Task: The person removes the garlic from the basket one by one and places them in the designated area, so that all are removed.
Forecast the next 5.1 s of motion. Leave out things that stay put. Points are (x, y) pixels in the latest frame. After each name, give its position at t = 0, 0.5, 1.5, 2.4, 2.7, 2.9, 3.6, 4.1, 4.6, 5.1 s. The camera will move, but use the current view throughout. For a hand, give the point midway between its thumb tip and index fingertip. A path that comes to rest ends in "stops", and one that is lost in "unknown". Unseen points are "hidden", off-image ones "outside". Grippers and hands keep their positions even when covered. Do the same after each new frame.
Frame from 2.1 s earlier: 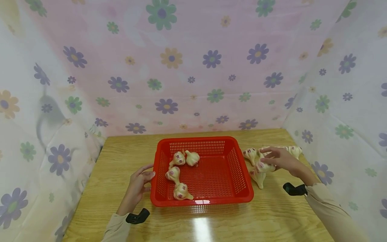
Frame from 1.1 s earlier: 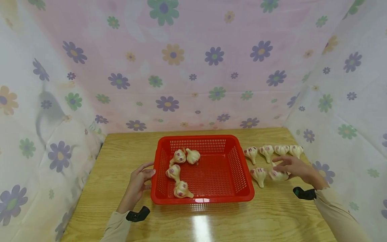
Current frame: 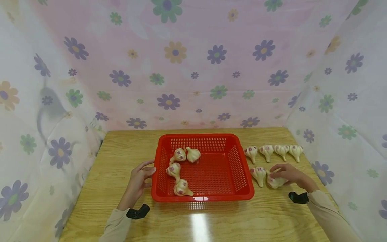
white garlic bulb with purple marks: (193, 155) (193, 155) (193, 155) (193, 155) (193, 155) (193, 155) (193, 155) (192, 155) (191, 155) (190, 162)
right hand: (274, 174) (276, 175) (262, 161) (228, 152) (220, 152) (217, 152) (202, 154) (193, 155) (193, 155) (190, 163)

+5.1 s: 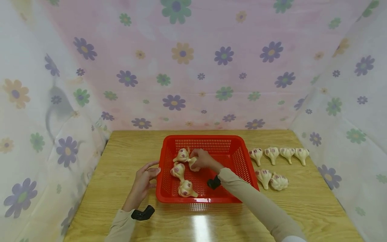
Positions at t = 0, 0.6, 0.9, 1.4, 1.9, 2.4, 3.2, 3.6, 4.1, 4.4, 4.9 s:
white garlic bulb with purple marks: (194, 163) (202, 163) (207, 161) (217, 156) (225, 155) (237, 155) (252, 155) (263, 155) (276, 159) (281, 162) (288, 167)
right hand: (194, 164) (202, 164) (206, 162) (216, 156) (224, 155) (237, 153) (252, 152) (263, 151) (276, 155) (281, 157) (289, 161)

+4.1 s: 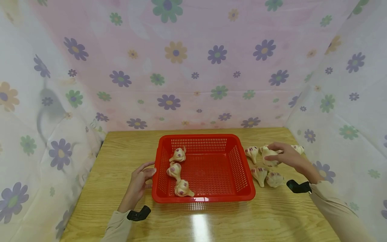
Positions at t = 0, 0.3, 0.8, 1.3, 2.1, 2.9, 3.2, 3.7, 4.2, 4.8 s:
white garlic bulb with purple marks: (270, 157) (275, 160) (283, 164) (289, 170) (292, 175) stops
right hand: (271, 153) (276, 155) (283, 158) (290, 165) (293, 173) (296, 168) (292, 162) (265, 153) (237, 152) (217, 149)

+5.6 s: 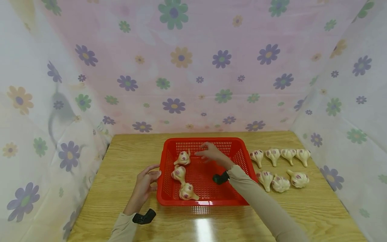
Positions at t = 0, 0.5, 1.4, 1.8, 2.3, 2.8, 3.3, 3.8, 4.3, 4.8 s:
white garlic bulb with purple marks: (184, 158) (184, 158) (182, 159) (181, 159) (182, 159) (183, 159) (192, 154) (199, 153) (203, 154) (207, 154)
right hand: (201, 151) (192, 158) (188, 161) (184, 161) (186, 163) (184, 161) (194, 153) (201, 152) (206, 153) (209, 152)

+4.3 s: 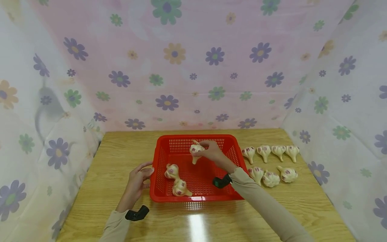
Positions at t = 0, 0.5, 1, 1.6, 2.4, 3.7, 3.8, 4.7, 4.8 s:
white garlic bulb with purple marks: (197, 151) (200, 151) (206, 150) (213, 149) (227, 149) (244, 148) (245, 148) (258, 145) (260, 145)
right hand: (199, 149) (203, 149) (208, 147) (216, 146) (231, 145) (249, 145) (251, 145) (264, 142) (266, 142)

